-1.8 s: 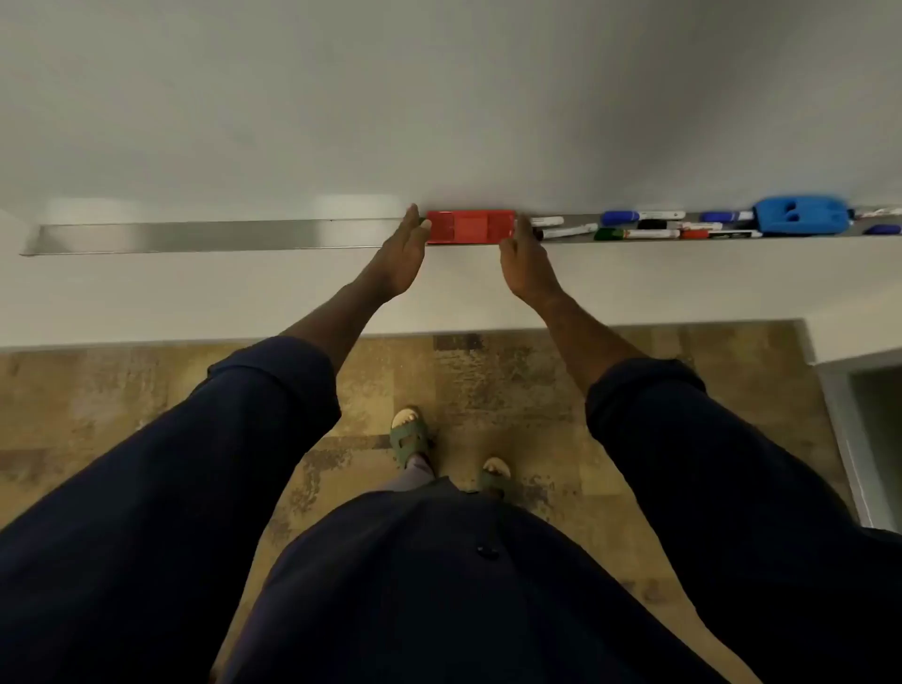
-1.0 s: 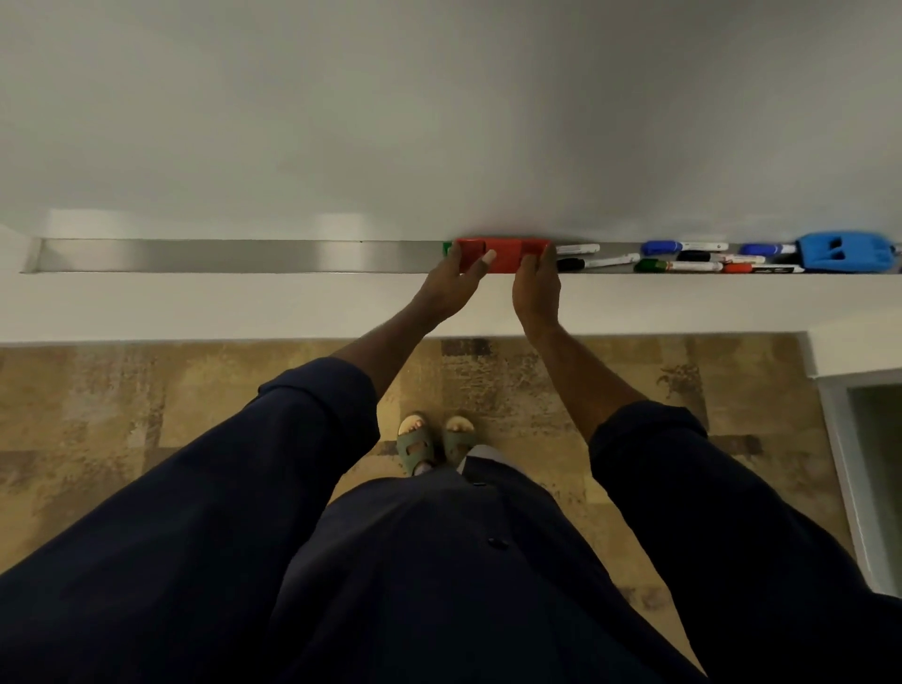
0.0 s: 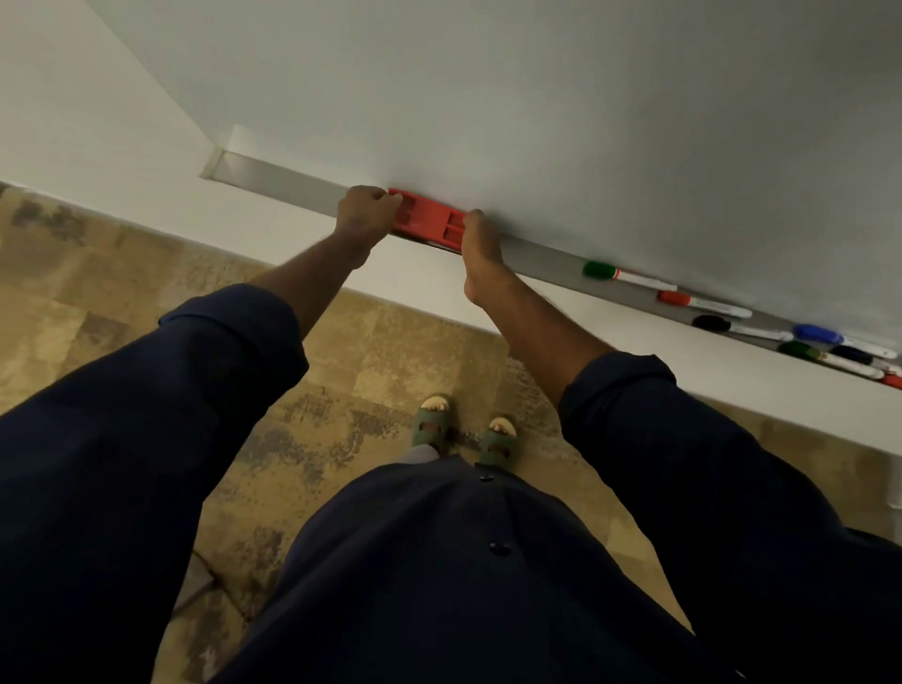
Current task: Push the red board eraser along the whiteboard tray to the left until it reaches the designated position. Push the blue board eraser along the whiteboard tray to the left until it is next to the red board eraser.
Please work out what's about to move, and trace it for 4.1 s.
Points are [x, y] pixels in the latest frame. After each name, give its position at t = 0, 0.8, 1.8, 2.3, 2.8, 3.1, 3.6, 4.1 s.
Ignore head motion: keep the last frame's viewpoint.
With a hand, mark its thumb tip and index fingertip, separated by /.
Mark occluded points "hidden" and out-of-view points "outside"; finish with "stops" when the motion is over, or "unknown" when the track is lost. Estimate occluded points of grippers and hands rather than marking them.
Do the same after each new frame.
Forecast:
red board eraser: [427, 220] [416, 218] [403, 217] stops
left hand: [393, 203]/[381, 218] [392, 199]/[375, 199] [644, 325]/[606, 279] outside/[875, 376] outside outside outside outside
right hand: [467, 221]/[454, 230] [451, 215]/[444, 217] [682, 367]/[711, 334] outside outside outside outside outside

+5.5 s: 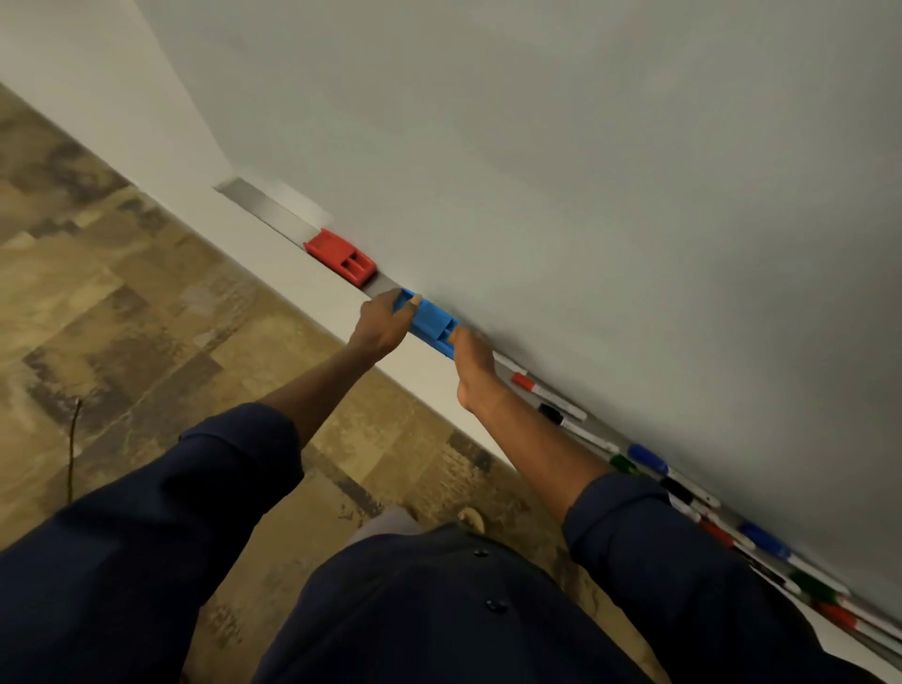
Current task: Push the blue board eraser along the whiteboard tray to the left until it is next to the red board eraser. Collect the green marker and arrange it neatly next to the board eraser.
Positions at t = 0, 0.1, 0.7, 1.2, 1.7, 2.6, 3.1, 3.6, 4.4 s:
blue board eraser: [427, 322] [421, 312] [401, 296] [397, 295] [388, 289] stops
green marker: [507, 362] [507, 362] [507, 362] [507, 362] [507, 363] [553, 401] [564, 453] [616, 425] [681, 516]
green marker: [653, 487] [653, 487] [653, 487] [653, 487] [653, 487] [653, 487] [639, 478] [636, 450] [695, 527]
left hand: [417, 296]/[413, 305] [409, 287]/[405, 294] [384, 276]/[380, 287] [377, 279]/[373, 275] [375, 286]/[367, 272] [544, 420]/[557, 411] [564, 485]/[572, 474] [651, 458]/[635, 446] [748, 543]/[731, 547]
right hand: [454, 341]/[450, 334] [447, 333]/[444, 328] [422, 295]/[422, 307] [416, 295]/[420, 303] [467, 347]/[468, 322] [545, 404]/[562, 395] [645, 488]/[643, 463] [630, 460]/[647, 446] outside

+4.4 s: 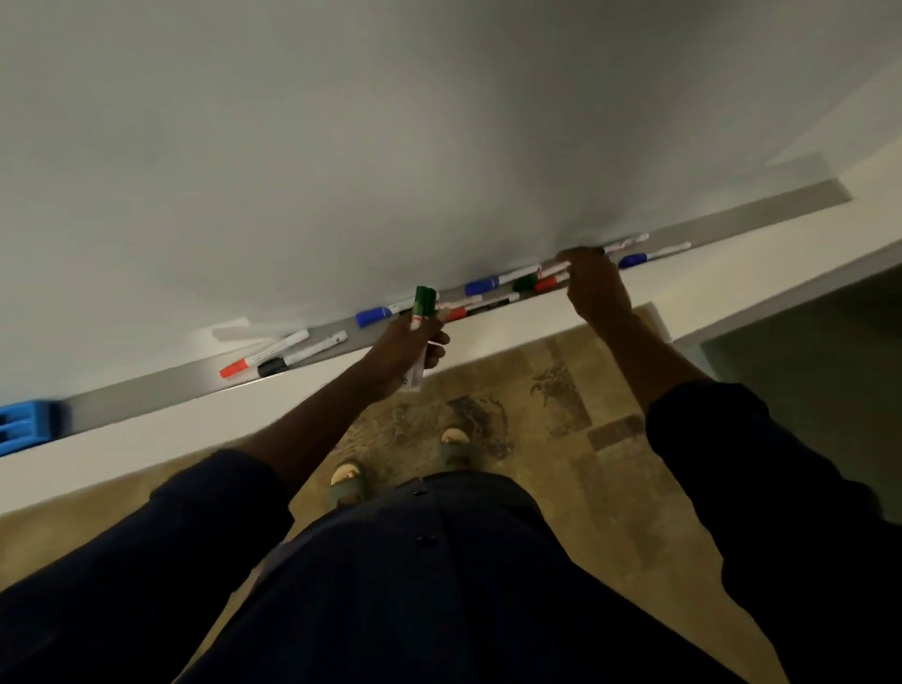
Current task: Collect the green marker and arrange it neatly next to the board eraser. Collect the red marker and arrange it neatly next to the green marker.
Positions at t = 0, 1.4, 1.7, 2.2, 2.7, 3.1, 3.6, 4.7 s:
green marker: [419, 331] [264, 368] [156, 413] [98, 422] [113, 407] [122, 404] [108, 416] [107, 417]
green marker: [426, 331] [268, 360] [162, 403] [105, 411] [115, 396] [119, 396] [107, 405] [104, 405]
green marker: [544, 275] [275, 343] [176, 384] [124, 392] [124, 381] [119, 387] [111, 390] [103, 392]
red marker: [264, 354] [264, 354] [264, 354] [264, 354] [264, 354] [264, 354] [264, 354] [309, 337]
left hand: [446, 312]/[448, 322] [254, 337]/[263, 329] [131, 386]/[155, 372] [56, 401]/[107, 382] [56, 426]/[57, 416] [127, 446]/[99, 391] [136, 445]/[118, 390] [296, 357]/[294, 325]
right hand: [580, 276]/[565, 257] [293, 362]/[292, 361] [183, 399]/[189, 395] [104, 404]/[125, 398] [130, 384]/[144, 380] [152, 389]/[157, 378] [172, 389]/[155, 374] [286, 351]/[296, 327]

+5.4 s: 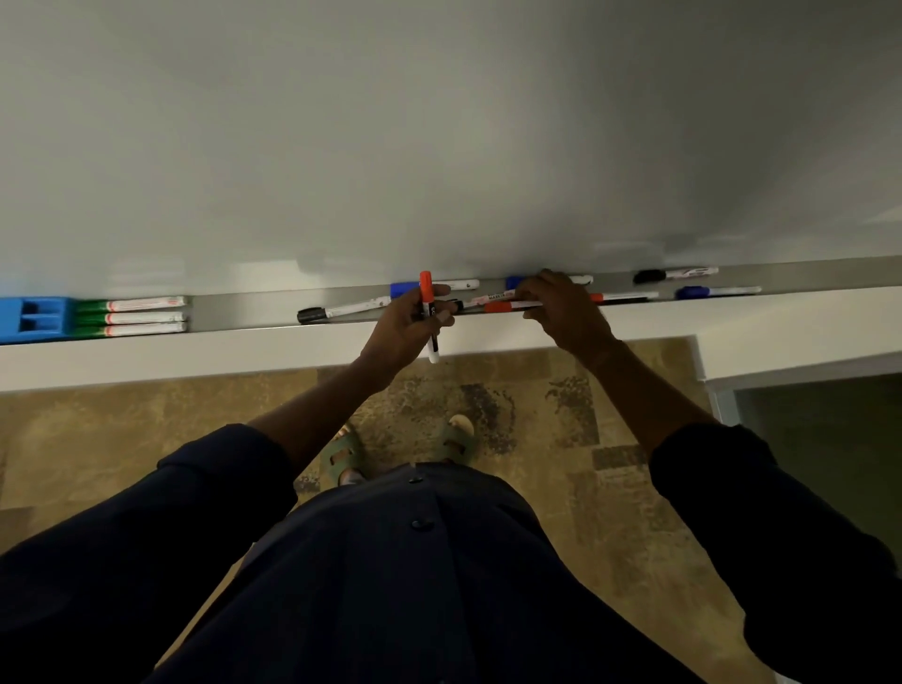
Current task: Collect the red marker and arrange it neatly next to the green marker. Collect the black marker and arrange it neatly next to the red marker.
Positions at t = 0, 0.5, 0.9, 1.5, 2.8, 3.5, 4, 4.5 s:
red marker: [430, 316] [489, 299] [502, 313] [489, 309] [249, 312] [233, 320] stops
red marker: [524, 305] [506, 293] [518, 312] [504, 306] [249, 302] [232, 310] stops
red marker: [622, 296] [622, 296] [602, 298] [534, 275] [251, 291] [234, 296] stops
left hand: [444, 315]/[444, 295] [506, 293]/[509, 270] [527, 306]/[521, 295] [515, 301]/[510, 287] [228, 291]/[247, 299] [238, 357]/[235, 303] [249, 351]/[246, 300] [280, 340]/[272, 293]
right hand: [527, 314]/[524, 296] [517, 304]/[520, 286] [617, 303]/[601, 275] [549, 291]/[546, 269] [275, 294]/[282, 285] [256, 298]/[267, 294] [304, 309]/[305, 294] [323, 313]/[320, 296]

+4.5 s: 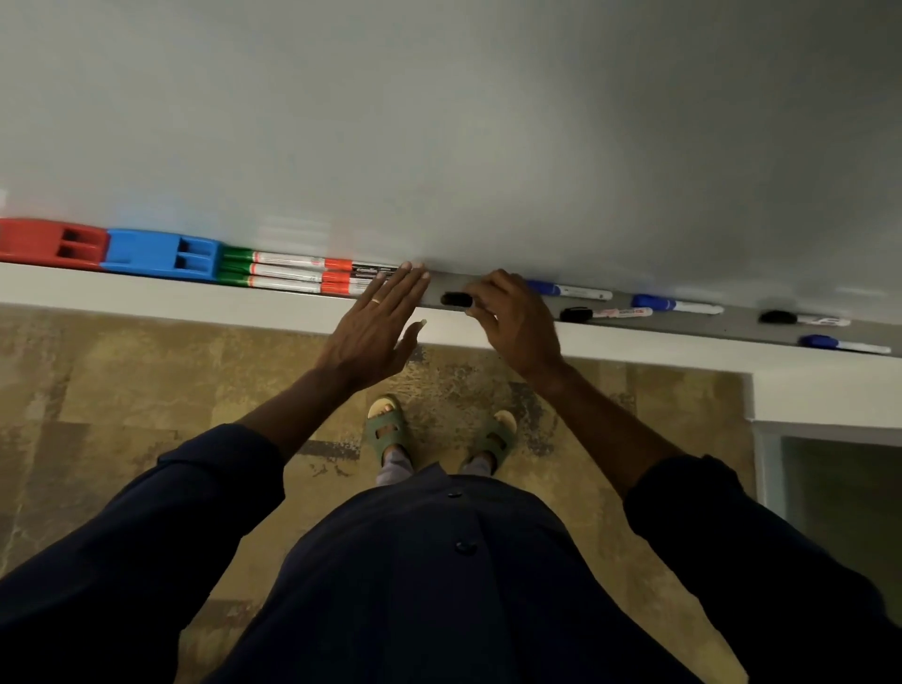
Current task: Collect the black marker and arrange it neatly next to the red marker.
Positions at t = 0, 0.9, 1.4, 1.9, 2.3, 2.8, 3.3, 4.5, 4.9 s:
black marker: [482, 302] [532, 332] [590, 313] [667, 328] [660, 325] [633, 322] [573, 310] [460, 301] [458, 302]
black marker: [606, 313] [623, 321] [654, 314] [678, 340] [670, 333] [645, 325] [584, 309] [464, 292] [462, 293]
black marker: [803, 319] [803, 319] [803, 319] [803, 319] [790, 324] [730, 313] [583, 299] [465, 281] [464, 282]
left hand: [424, 322]/[423, 273] [559, 321]/[558, 307] [634, 292]/[613, 295] [705, 307]/[698, 317] [708, 326]/[701, 312] [677, 309]/[665, 290] [606, 286]/[616, 294] [484, 318]/[485, 295] [480, 330]/[473, 278]
right hand: [472, 302]/[469, 285] [634, 331]/[636, 320] [662, 321]/[660, 309] [756, 321]/[739, 313] [823, 332]/[810, 318] [746, 316]/[748, 301] [617, 317]/[625, 273] [491, 291]/[495, 283] [501, 297]/[508, 281]

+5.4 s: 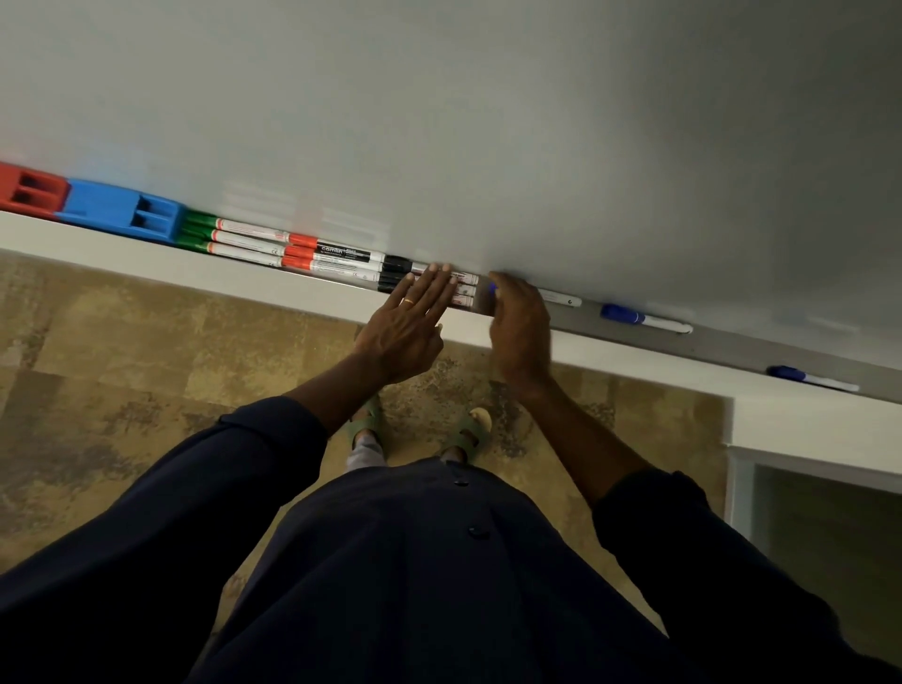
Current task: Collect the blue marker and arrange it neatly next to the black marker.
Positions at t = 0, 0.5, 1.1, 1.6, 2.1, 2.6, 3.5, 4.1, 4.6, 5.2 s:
blue marker: [537, 295] [538, 292] [555, 323] [593, 342] [645, 341] [648, 345] [584, 329] [536, 325] [524, 313] [518, 315]
blue marker: [645, 320] [645, 320] [638, 319] [626, 313] [629, 331] [630, 334] [571, 316] [528, 310] [520, 300] [515, 302]
blue marker: [812, 379] [812, 379] [812, 379] [812, 379] [812, 379] [798, 373] [586, 311] [539, 301] [526, 289] [522, 290]
left hand: [442, 327]/[446, 278] [489, 326]/[481, 268] [567, 318]/[562, 295] [609, 336]/[598, 317] [661, 339]/[656, 322] [667, 340]/[659, 328] [601, 319]/[596, 310] [546, 302]/[540, 302] [538, 328]/[538, 330] [522, 354]/[516, 299]
right hand: [502, 300]/[499, 272] [524, 296]/[527, 268] [662, 337]/[657, 313] [654, 328]/[651, 317] [668, 365]/[672, 335] [823, 399]/[811, 370] [620, 317]/[616, 290] [582, 331]/[584, 326] [571, 301]/[572, 302] [562, 302]/[566, 304]

